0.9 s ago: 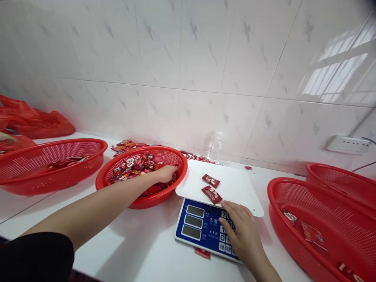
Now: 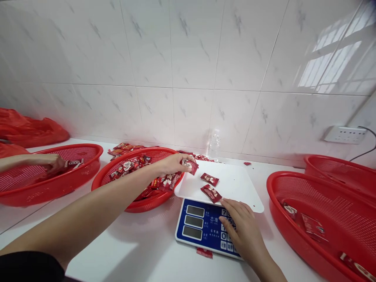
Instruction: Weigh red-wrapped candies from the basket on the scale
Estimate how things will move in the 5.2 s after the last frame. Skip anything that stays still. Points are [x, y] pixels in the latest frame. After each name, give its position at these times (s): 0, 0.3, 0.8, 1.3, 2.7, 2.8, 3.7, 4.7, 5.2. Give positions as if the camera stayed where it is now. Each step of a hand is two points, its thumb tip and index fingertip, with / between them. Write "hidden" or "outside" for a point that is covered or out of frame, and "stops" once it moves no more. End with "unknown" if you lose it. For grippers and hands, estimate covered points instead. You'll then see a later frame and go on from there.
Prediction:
red candy packet with white label: [189, 165] [196, 167] [201, 162] [216, 186] [215, 191] [216, 192] [212, 191] [216, 190] [216, 190]
left hand: [191, 171]/[195, 165] [201, 173]/[203, 167] [205, 167]/[207, 159] [220, 192]/[220, 178] [211, 184]/[222, 191] [212, 186]/[224, 195] [216, 195]/[211, 174] [209, 167]/[209, 170] [163, 194]/[167, 178]

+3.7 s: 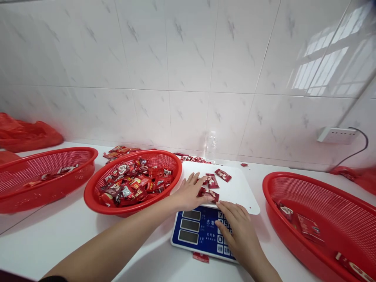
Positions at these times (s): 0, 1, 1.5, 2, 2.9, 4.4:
left hand: [212, 198]/[207, 177] [205, 169]/[206, 172] [159, 198]/[163, 182] [164, 184]/[167, 180] [164, 171]/[165, 168] [188, 214]/[192, 203]
right hand: [219, 220]/[216, 205] [219, 221]/[216, 206] [220, 228]/[219, 210] [218, 224]/[217, 207] [219, 222]/[217, 205] [222, 209]/[220, 196]

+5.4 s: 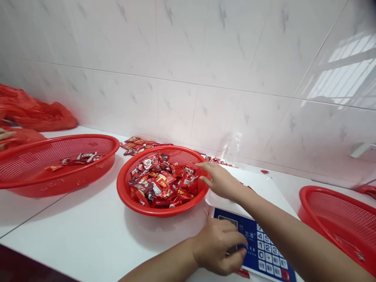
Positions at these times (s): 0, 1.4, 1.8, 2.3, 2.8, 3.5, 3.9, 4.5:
small bright red candy packet: hidden hidden [182, 180] [239, 175] [247, 185] [251, 203] [248, 183] hidden
handful of red-wrapped candies: [239, 188] [239, 188] [239, 188] [239, 188] [239, 188] [239, 188] [239, 188] [228, 181]
left hand: [245, 254]/[248, 248] [245, 262]/[249, 263] [246, 260]/[249, 256] [248, 254]/[250, 253] [246, 251]/[251, 250] [245, 243]/[248, 243] [244, 241]/[247, 243] [242, 241]/[245, 244]
right hand: [201, 178]/[194, 167] [169, 200]/[165, 196] [178, 185]/[181, 179] [242, 175]/[239, 176] [253, 185]/[248, 183] [261, 211]/[253, 200] [255, 188]/[251, 183] [227, 185]/[227, 174]

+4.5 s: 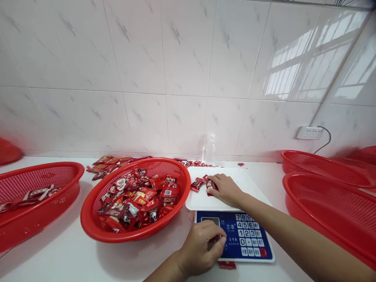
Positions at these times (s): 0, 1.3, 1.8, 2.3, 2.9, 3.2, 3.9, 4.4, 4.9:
small dark red candy: [197, 184] [197, 184] [197, 184] [216, 192] hidden hidden hidden hidden hidden
right hand: [207, 190]/[207, 178] [305, 198]/[308, 193] [214, 194]/[209, 181] [218, 193]/[215, 193] [307, 207]/[307, 197] [246, 207]/[242, 194] [252, 208]/[246, 203] [254, 207]/[248, 203] [255, 206]/[249, 204]

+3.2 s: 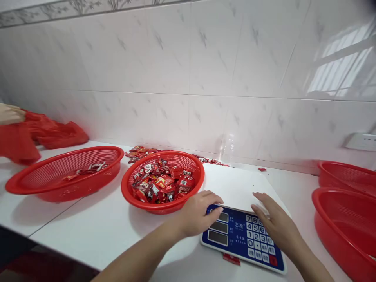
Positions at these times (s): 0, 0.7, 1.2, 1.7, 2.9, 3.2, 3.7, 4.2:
flat red snack packets: hidden hidden hidden [176, 167] [219, 185] [224, 186] stops
left hand: [219, 209]/[222, 207] [181, 190]/[176, 179] [177, 192]/[177, 188] [181, 172]/[176, 170] [229, 174]/[226, 173] [231, 189]/[229, 180] [165, 168]/[165, 160] unknown
right hand: [256, 207]/[254, 195] [262, 209]/[257, 203] stops

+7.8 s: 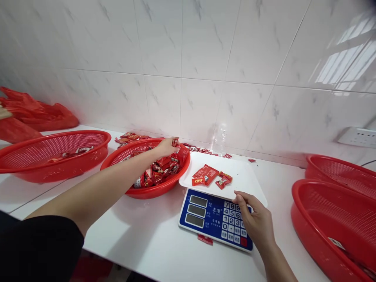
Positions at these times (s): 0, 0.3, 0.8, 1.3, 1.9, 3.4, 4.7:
flat red snack packets: [204, 175] [204, 175] [204, 175] [214, 178] [226, 181] [211, 176] [218, 173]
red and gold candies: [224, 180] [224, 180] [224, 180] [228, 178] [232, 186] [224, 188] [224, 188]
small red candy: [175, 143] [179, 143] [191, 149] hidden hidden hidden hidden
left hand: [178, 151]/[180, 148] [180, 150]/[182, 147] [194, 154]/[193, 153] [235, 186]/[229, 172] [236, 191]/[232, 186] [174, 173]/[176, 160] [227, 182]/[220, 166]

